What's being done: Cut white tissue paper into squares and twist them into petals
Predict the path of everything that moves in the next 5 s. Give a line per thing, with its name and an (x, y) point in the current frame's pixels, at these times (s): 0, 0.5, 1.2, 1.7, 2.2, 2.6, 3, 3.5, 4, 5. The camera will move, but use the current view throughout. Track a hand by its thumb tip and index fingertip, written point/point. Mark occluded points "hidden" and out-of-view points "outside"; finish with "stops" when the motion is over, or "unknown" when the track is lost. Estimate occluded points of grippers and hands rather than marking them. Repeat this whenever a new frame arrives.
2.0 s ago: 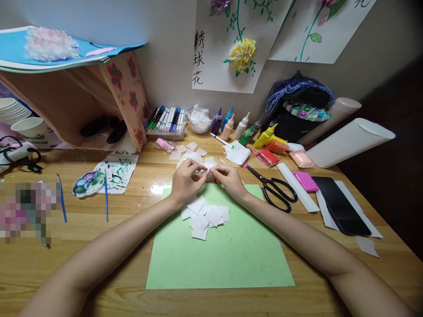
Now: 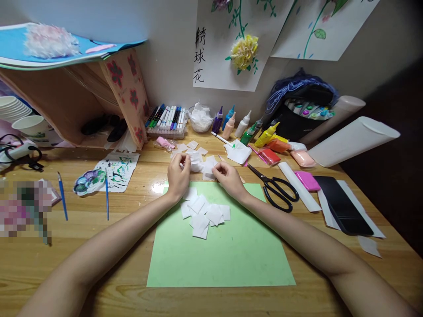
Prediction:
left hand: (190, 157)/(192, 161) (210, 173)/(213, 169) (207, 172)/(205, 174) (206, 171)/(205, 174) (206, 171)/(205, 173) (208, 172)/(208, 172) (206, 170)/(206, 173) (192, 159)/(192, 164) (181, 154)/(183, 155) (208, 171)/(206, 172)
right hand: (212, 169)/(216, 172) (214, 165)/(219, 182) (210, 170)/(219, 183) (209, 171)/(216, 182) (209, 171)/(214, 182) (209, 173)/(209, 175) (210, 171)/(211, 176) (212, 170)/(216, 176) (212, 171)/(214, 170) (211, 168)/(217, 184)

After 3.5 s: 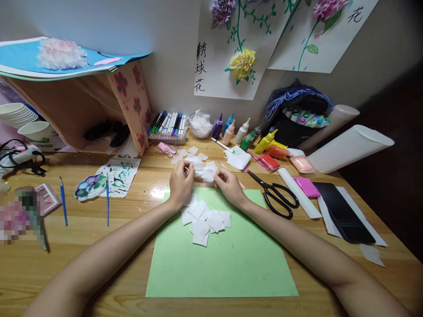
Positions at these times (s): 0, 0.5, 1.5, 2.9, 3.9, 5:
left hand: (193, 165)/(193, 169) (183, 160)/(184, 161) (208, 177)/(207, 177) (207, 178)/(204, 182) stops
right hand: (213, 176)/(217, 181) (213, 177)/(215, 176) (211, 173)/(218, 190) (209, 181)/(206, 184) stops

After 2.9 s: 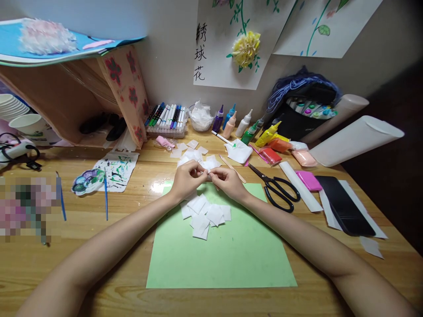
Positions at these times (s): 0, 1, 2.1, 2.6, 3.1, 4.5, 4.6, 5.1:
left hand: (207, 172)/(204, 176) (208, 172)/(205, 177) (208, 173)/(203, 177) (208, 173)/(203, 177) (210, 173)/(206, 177) (202, 167)/(201, 170) (198, 163)/(198, 167) (192, 157)/(192, 160)

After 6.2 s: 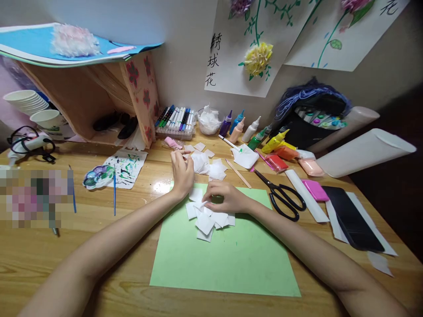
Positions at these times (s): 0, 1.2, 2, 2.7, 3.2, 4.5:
white tissue paper square: (202, 203) (215, 170) (214, 177) stops
left hand: (188, 157)/(190, 154) (211, 169)/(209, 165) (214, 173)/(211, 177) (216, 174)/(213, 177) (211, 171)/(210, 174) (214, 175)/(212, 176)
right hand: (207, 205)/(204, 204) (219, 170)/(217, 176) (215, 175)/(215, 177) (216, 175)/(217, 177) stops

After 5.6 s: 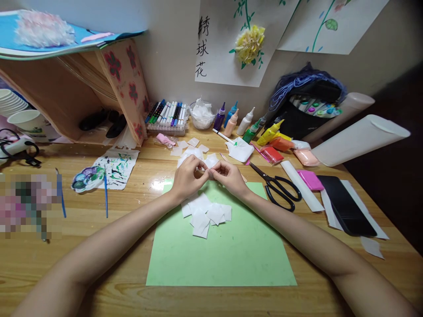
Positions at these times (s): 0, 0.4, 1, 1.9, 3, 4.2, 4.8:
left hand: (208, 170)/(205, 171) (202, 166)/(200, 167) (190, 158)/(190, 156) (209, 168)/(207, 170) (189, 156)/(188, 158) (197, 158)/(194, 163) (209, 170)/(210, 168)
right hand: (210, 171)/(213, 173) (213, 169)/(216, 171) (215, 167)/(219, 169) (210, 168)/(213, 171) (217, 167)/(218, 170) (216, 164)/(217, 163) (213, 166)/(218, 184)

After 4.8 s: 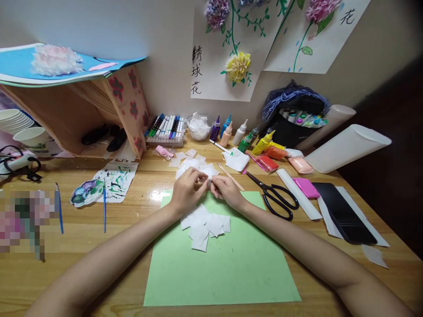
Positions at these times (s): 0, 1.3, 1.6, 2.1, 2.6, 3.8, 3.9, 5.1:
left hand: (207, 181)/(207, 179) (206, 181)/(205, 185) (206, 181)/(206, 184) (204, 178)/(203, 181) (206, 179)/(205, 182) (186, 165)/(186, 164) (198, 172)/(197, 171) (206, 179)/(207, 180)
right hand: (211, 177)/(216, 195) (209, 181)/(217, 195) (208, 181)/(215, 195) (208, 180)/(207, 190) (206, 180)/(208, 187) (207, 184)/(214, 188) (207, 183)/(212, 188) (207, 182)/(207, 185)

